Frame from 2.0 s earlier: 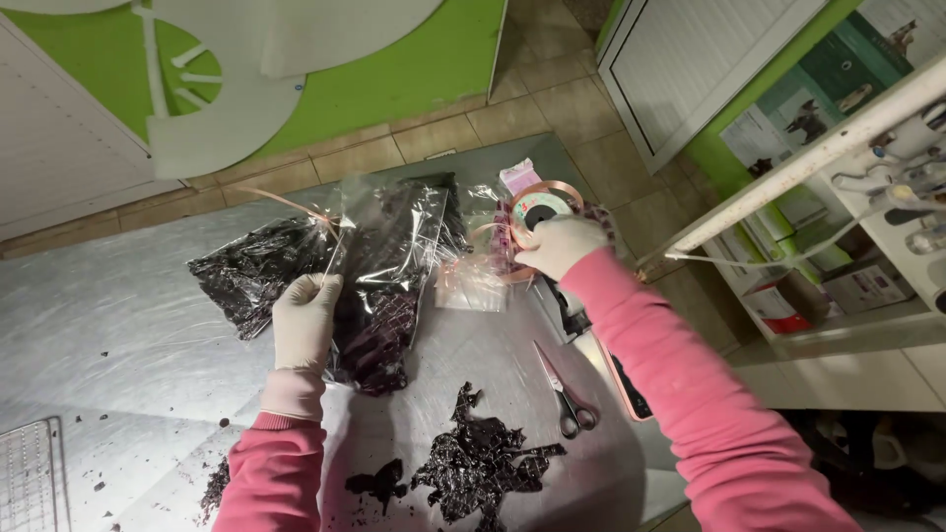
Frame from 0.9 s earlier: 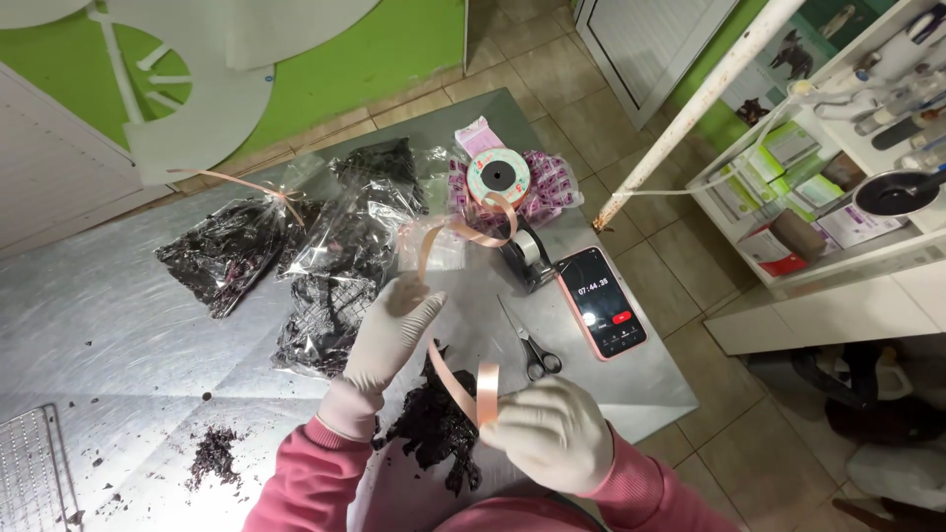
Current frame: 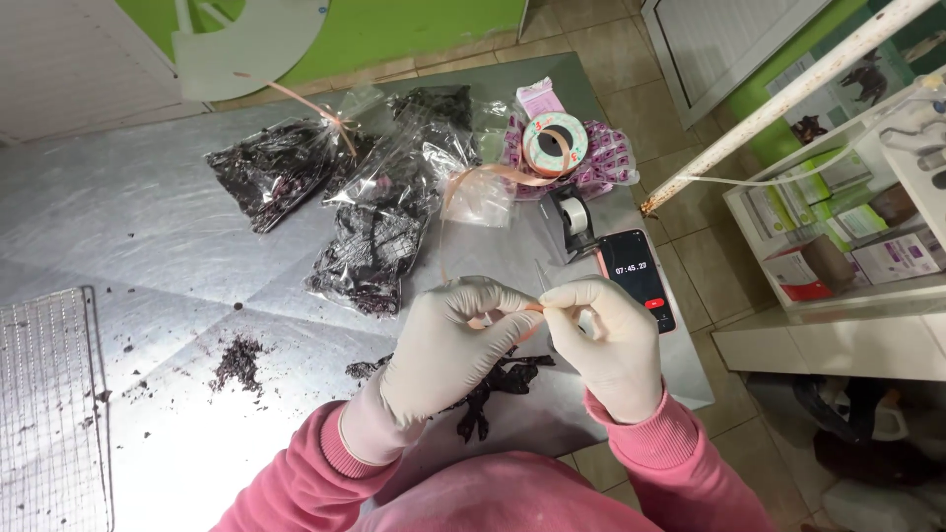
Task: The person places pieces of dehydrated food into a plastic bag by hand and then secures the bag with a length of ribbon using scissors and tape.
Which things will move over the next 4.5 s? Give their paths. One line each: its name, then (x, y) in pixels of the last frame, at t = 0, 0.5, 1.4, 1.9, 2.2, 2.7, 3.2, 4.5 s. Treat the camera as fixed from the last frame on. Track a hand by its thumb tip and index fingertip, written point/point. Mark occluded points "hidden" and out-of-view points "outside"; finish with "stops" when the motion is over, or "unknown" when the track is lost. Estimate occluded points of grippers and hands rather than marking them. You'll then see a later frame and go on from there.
length of peach ribbon: (510, 313) (498, 323) (526, 324) (539, 200) (486, 180) (508, 171) (527, 249) (487, 268)
left hand: (531, 321)/(532, 309) (523, 328)/(526, 316) (500, 303)/(513, 309) unknown
right hand: (551, 316)/(552, 300) (551, 329)/(555, 310) (564, 328)/(573, 323) (833, 295)/(832, 301) (878, 338)/(877, 338) (882, 317)/(873, 330) (638, 299)/(627, 276) (530, 283)/(522, 281)

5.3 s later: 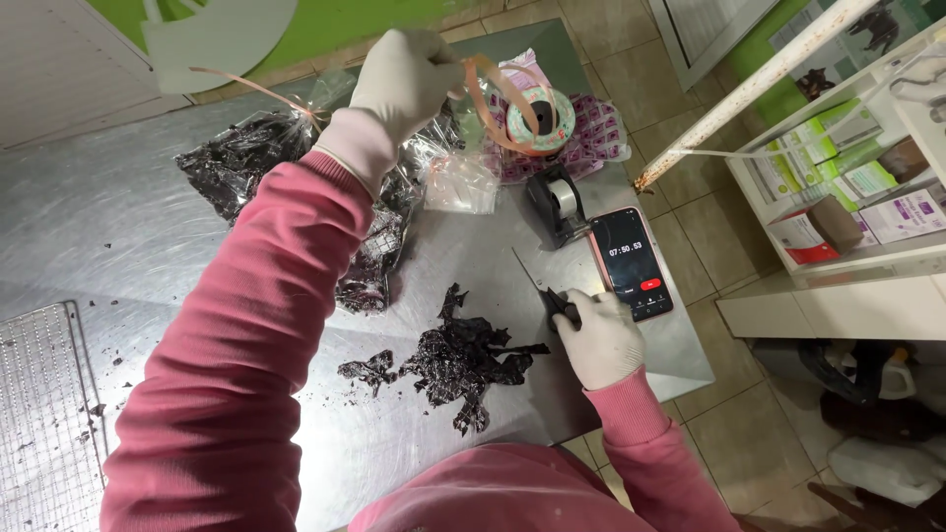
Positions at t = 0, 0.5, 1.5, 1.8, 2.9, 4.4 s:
clear plastic bag of dark dried food: (374, 251) (374, 251) (374, 251) (374, 251) (376, 220) (209, 517)
length of peach ribbon: (455, 98) (435, 86) (442, 73) (406, 175) (574, 237) (136, 516)
black-handled scissors: (548, 297) (548, 275) (516, 277) (525, 284) (518, 277) (518, 277)
left hand: (453, 67)/(454, 71) (447, 82)/(448, 84) (427, 93)/(431, 88) (382, 208)/(388, 187) (378, 124)/(366, 115) outside
right hand: (560, 315)/(573, 292) (546, 293)/(545, 285) (533, 296)/(543, 281) (540, 289)/(535, 273) (591, 269)/(574, 255) outside

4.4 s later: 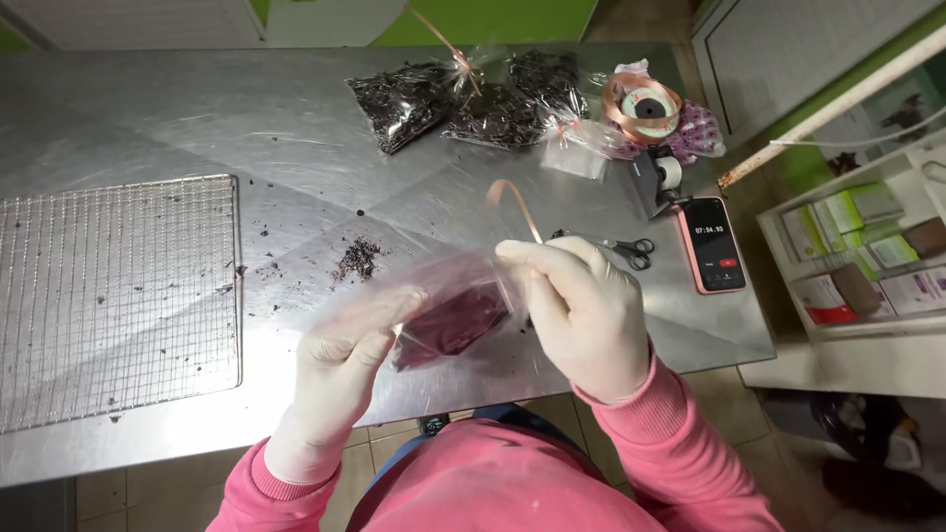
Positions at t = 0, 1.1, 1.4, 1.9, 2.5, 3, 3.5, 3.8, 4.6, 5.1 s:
clear plastic bag of dark dried food: (448, 316) (492, 354) (496, 384) (505, 388) (452, 347) (442, 345) (426, 335) (424, 327) stops
length of peach ribbon: (529, 225) (529, 281) (560, 306) (489, 334) (491, 311) (467, 291) (464, 298) (450, 288) (446, 331) (462, 299)
left hand: (394, 346)/(414, 318) (507, 347)/(515, 313) (500, 373)/(500, 363) (509, 401)/(516, 395) (477, 336)/(485, 323) (462, 331)/(473, 325) (440, 271)/(454, 279) (448, 258)/(460, 242) (419, 231)/(431, 240) (422, 235)/(438, 245)
right hand: (526, 282)/(507, 268) (550, 317)/(533, 304) (602, 267)/(585, 247) (527, 347)/(489, 319) (528, 306)/(518, 298) (451, 302)/(438, 303) (484, 293)/(479, 251) (428, 366)/(398, 359) (466, 361)/(462, 348) (506, 278)/(489, 278)

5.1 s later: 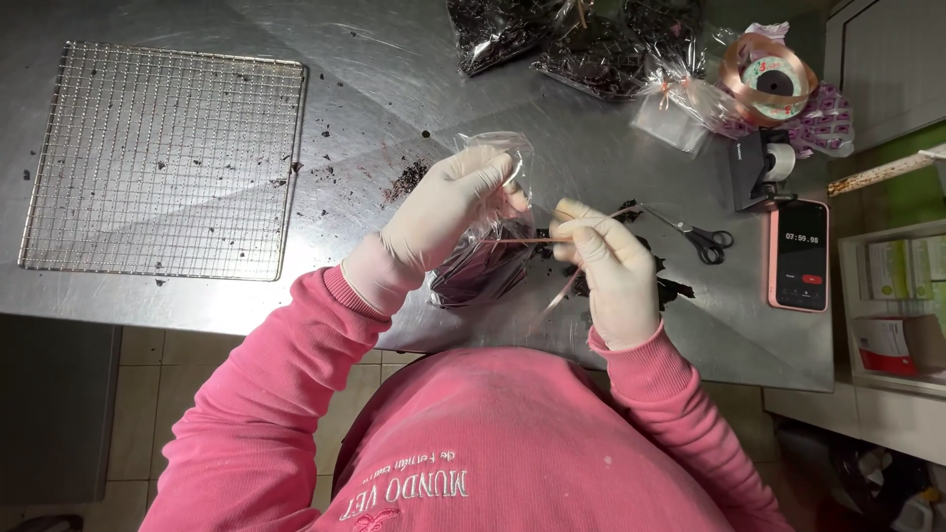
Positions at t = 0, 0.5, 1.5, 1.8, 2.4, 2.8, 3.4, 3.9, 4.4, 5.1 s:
clear plastic bag of dark dried food: (483, 254) (482, 254) (496, 258) (499, 249) (499, 249) (499, 249) (480, 256) (505, 249) (485, 241) (491, 236)
length of peach ribbon: (529, 241) (537, 248) (542, 267) (534, 281) (518, 287) (516, 254) (509, 251) (526, 276) (481, 264) (495, 237)
left hand: (504, 161)/(517, 177) (491, 164)/(513, 164) (512, 190)/(521, 198) (502, 254)/(429, 143) (505, 302)/(502, 284) (504, 234)/(505, 236) (448, 234)/(450, 231) (508, 301)/(507, 297) (466, 365)/(458, 363) (471, 217)/(484, 214)
right hand: (583, 230)/(564, 226) (609, 244)/(593, 235) (573, 281)/(569, 285) (564, 284)/(562, 294) (549, 292)/(542, 291) (544, 265)/(539, 254) (578, 272)/(575, 256) (516, 225)/(510, 228) (527, 178)/(519, 182) (546, 252)/(542, 244)

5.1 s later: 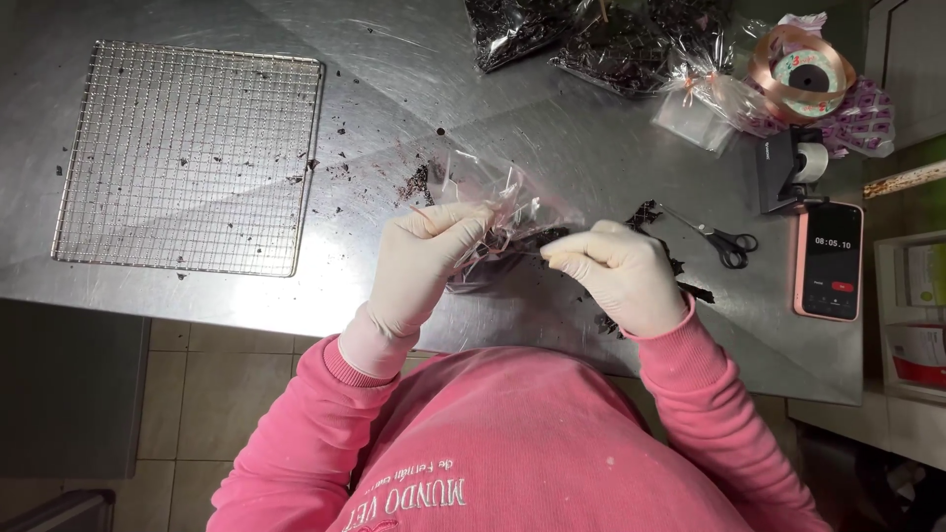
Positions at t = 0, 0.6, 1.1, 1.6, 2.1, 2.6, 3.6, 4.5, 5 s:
clear plastic bag of dark dried food: (500, 244) (506, 261) (508, 252) (498, 247) (503, 257) (487, 230) (493, 262) (490, 283) (495, 282)
length of peach ribbon: (506, 241) (551, 245) (478, 241) (502, 240) (525, 247) (502, 199) (520, 249) (505, 267) (512, 265)
left hand: (481, 221)/(495, 218) (487, 253)/(484, 251) (495, 229)/(499, 229) (483, 252)/(478, 241) (477, 238)/(476, 229) (465, 237)/(469, 224) (496, 252)/(495, 243) (496, 266)/(508, 268) (507, 273)/(513, 271)
right hand: (557, 257)/(553, 249) (603, 234)/(605, 229) (507, 285)/(528, 199) (534, 197)/(521, 181) (570, 243)/(567, 243) (529, 284)/(520, 266) (548, 243)/(553, 231) (519, 304)/(509, 291) (515, 312)/(522, 302)

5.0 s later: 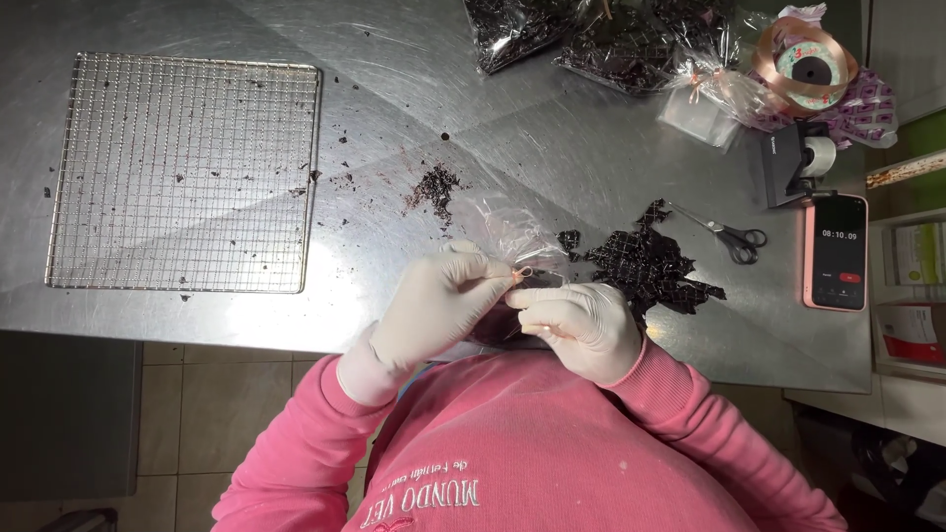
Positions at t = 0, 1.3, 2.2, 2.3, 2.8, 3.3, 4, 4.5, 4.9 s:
clear plastic bag of dark dried food: (506, 306) (496, 321) (488, 275) (489, 266) (496, 250) stops
length of peach ribbon: (517, 276) (517, 301) (507, 209) (506, 199) (508, 178) (509, 179) (509, 179) (515, 193) (514, 188)
left hand: (512, 285)/(518, 281) (508, 304)/(516, 304) (501, 206)/(500, 214) (500, 196)/(499, 204) (499, 184)/(497, 174) (498, 176)/(503, 164) (501, 185)/(506, 178) (508, 190)/(506, 185) (506, 182)/(506, 169)
right hand: (522, 324)/(529, 315) (527, 302)/(521, 294) (517, 212)/(520, 201) (516, 203)/(518, 191) (517, 177)/(521, 173) (520, 177)/(521, 170) (521, 173)/(524, 167) (520, 176)/(521, 173) (518, 180)/(522, 176)

